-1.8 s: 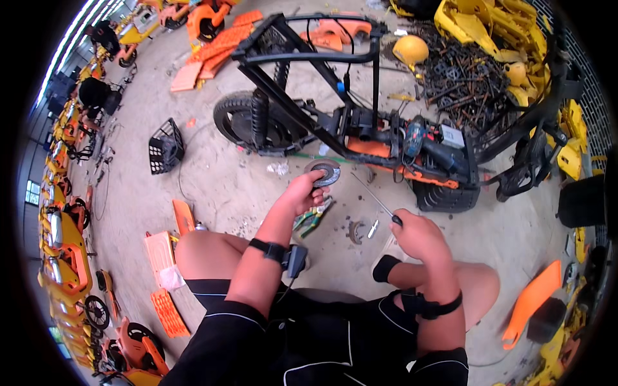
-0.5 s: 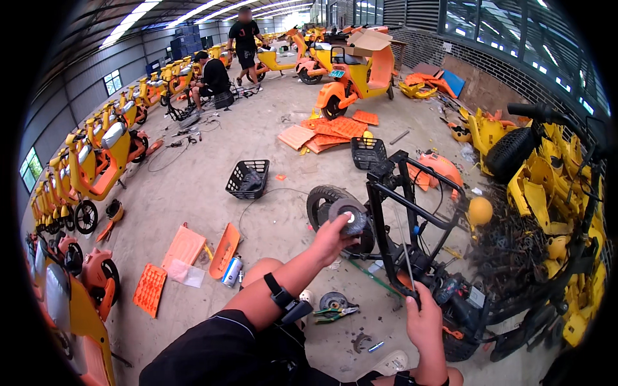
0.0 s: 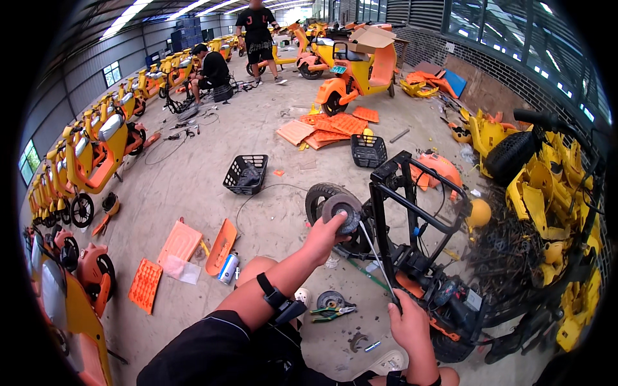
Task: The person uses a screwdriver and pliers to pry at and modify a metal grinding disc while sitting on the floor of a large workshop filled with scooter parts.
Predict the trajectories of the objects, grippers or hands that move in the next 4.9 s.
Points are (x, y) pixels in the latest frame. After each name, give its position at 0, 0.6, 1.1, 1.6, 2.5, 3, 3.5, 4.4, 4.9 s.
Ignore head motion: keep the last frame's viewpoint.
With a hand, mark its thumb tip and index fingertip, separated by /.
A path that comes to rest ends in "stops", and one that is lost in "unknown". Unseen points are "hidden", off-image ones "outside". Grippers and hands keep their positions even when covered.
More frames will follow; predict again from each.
round abrasive grinding disc: (342, 213) (346, 218) (354, 217) (354, 218) (357, 225) (355, 229) (358, 226) (362, 238) (355, 225)
long black-handled screwdriver: (383, 274) (387, 281) (394, 279) (393, 276) (388, 285) (434, 278) (402, 286) (407, 289) (393, 285)
left hand: (343, 213)/(348, 215) (345, 217)/(348, 214) (351, 213)/(359, 214) (356, 218)/(360, 217) (359, 226)/(363, 227) (357, 231)/(362, 228) (361, 228)/(366, 229) (364, 239)/(369, 239) (357, 226)/(362, 226)
right hand: (392, 307)/(397, 292) (396, 315)/(402, 300) (402, 313)/(407, 298) (403, 311)/(408, 296) (390, 312)/(396, 298) (432, 296)/(423, 285) (408, 319)/(414, 305) (399, 308)/(394, 302) (397, 320)/(405, 306)

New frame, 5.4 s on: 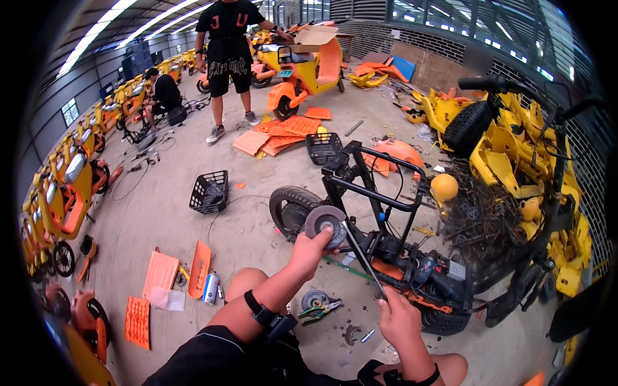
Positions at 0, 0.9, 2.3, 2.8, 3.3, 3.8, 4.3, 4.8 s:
round abrasive grinding disc: (326, 227) (320, 224) (324, 221) (332, 227) (339, 232) (336, 228) (330, 228) (334, 255)
long black-handled screwdriver: (372, 273) (384, 264) (384, 279) (392, 275) (392, 275) (371, 282) stops
left hand: (329, 229)/(334, 229) (319, 226)/(326, 224) (327, 223)/(329, 216) (335, 229)/(336, 227) (342, 234)/(346, 233) (337, 229)/(343, 230) (334, 229)/(338, 229) (334, 256)/(338, 259)
right hand: (381, 304)/(385, 289) (393, 299)/(393, 288) (406, 310)/(408, 293) (414, 309)/(416, 293) (407, 306)/(410, 291) (377, 310)/(373, 302) (367, 302)/(359, 298) (364, 309)/(365, 304)

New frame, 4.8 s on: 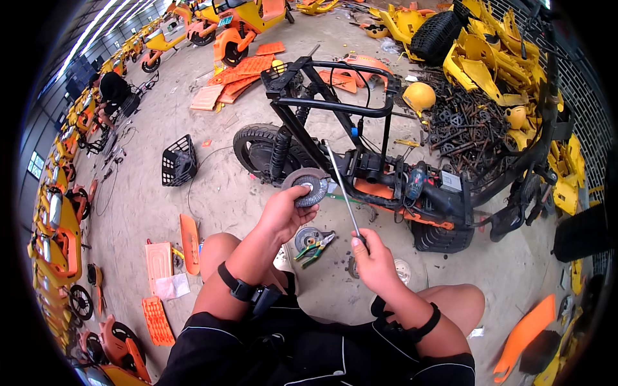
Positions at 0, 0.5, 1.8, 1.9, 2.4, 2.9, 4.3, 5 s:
round abrasive grinding disc: (305, 186) (305, 199) (287, 179) (287, 180) (288, 175) (275, 174) (281, 174) (283, 169)
long black-handled screwdriver: (350, 208) (345, 218) (342, 219) (341, 219) (337, 231) (340, 220) (331, 224) (324, 233)
left hand: (306, 187)/(312, 189) (301, 198)/(305, 202) (289, 179)/(294, 178) (290, 179)/(295, 178) (287, 176)/(293, 180) (274, 175)/(276, 174) (282, 175)/(286, 172) (284, 171)/(287, 170)
right hand: (354, 242)/(355, 235) (352, 247)/(357, 240) (359, 249)/(362, 238) (360, 250)/(363, 239) (347, 254)/(347, 246) (355, 246)/(359, 241) (346, 255)/(345, 246) (336, 259)/(326, 260)

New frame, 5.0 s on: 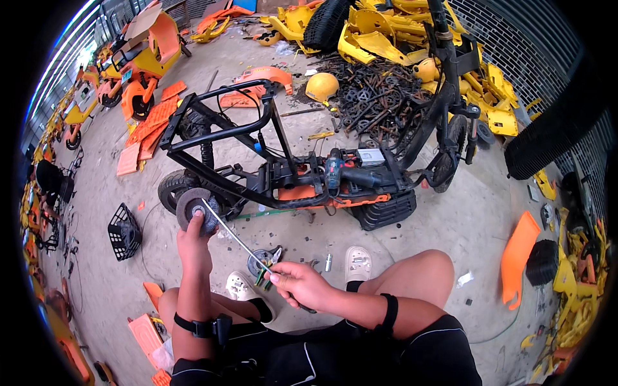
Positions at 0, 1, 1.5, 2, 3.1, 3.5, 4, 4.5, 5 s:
round abrasive grinding disc: (198, 210) (217, 210) (240, 222) (231, 225) (209, 217) stops
long black-handled screwdriver: (253, 256) (287, 223) (292, 210) (285, 211) (281, 228) (275, 237) (305, 222) (309, 222) (278, 230)
left hand: (198, 212)/(202, 209) (218, 213)/(223, 211) (240, 224)/(246, 222) (231, 226)/(238, 223) (209, 217)/(217, 217) (211, 215)/(219, 216) (207, 213)/(214, 209) (207, 211)/(214, 206) (210, 212)/(217, 211)
right hand: (273, 276)/(266, 279) (309, 263)/(307, 247) (315, 236)/(314, 221) (302, 235)/(301, 219) (305, 249)/(306, 237) (294, 260)/(294, 254) (308, 227)/(300, 236) (313, 238)/(310, 242) (310, 252)/(310, 238)

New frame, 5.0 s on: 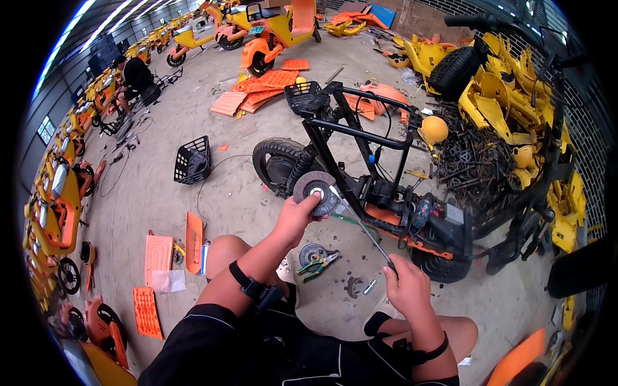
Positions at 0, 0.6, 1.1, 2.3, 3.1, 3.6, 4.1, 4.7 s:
long black-handled screwdriver: (371, 238) (373, 237) (361, 242) (377, 244) (369, 247) (431, 239) (376, 242) (373, 251)
left hand: (318, 193)/(322, 195) (321, 196)/(324, 199) (319, 194)/(326, 196) (323, 200)/(329, 201) stops
right hand: (387, 270)/(392, 258) (388, 269)/(394, 258) (368, 272)/(370, 265) (394, 274)/(399, 265) (374, 278)/(377, 272) (430, 244)/(419, 247) (391, 273)/(396, 265) (381, 276)/(386, 271)

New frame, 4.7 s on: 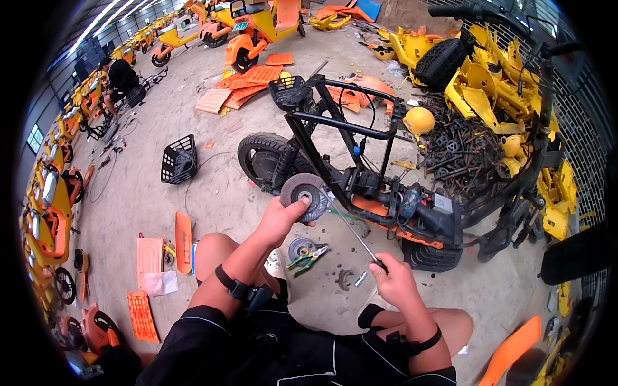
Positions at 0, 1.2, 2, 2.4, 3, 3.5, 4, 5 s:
round abrasive grinding disc: (304, 197) (310, 198) (302, 185) (302, 177) (300, 183) (301, 184) stops
long black-handled screwdriver: (362, 242) (374, 233) (354, 234) (345, 247) (362, 226) (368, 223) (362, 227) (364, 227)
left hand: (308, 197)/(314, 195) (312, 199)/(319, 197) (303, 186)/(311, 185) (301, 177)/(310, 178) (301, 183)/(308, 184) (301, 185)/(308, 184) stops
right hand: (372, 268)/(376, 263) (396, 260)/(400, 250) (367, 266)/(368, 258) (352, 268)/(343, 264) (380, 259)/(385, 246) (387, 256)/(392, 242) (382, 259)/(385, 244) (381, 259)/(387, 244)

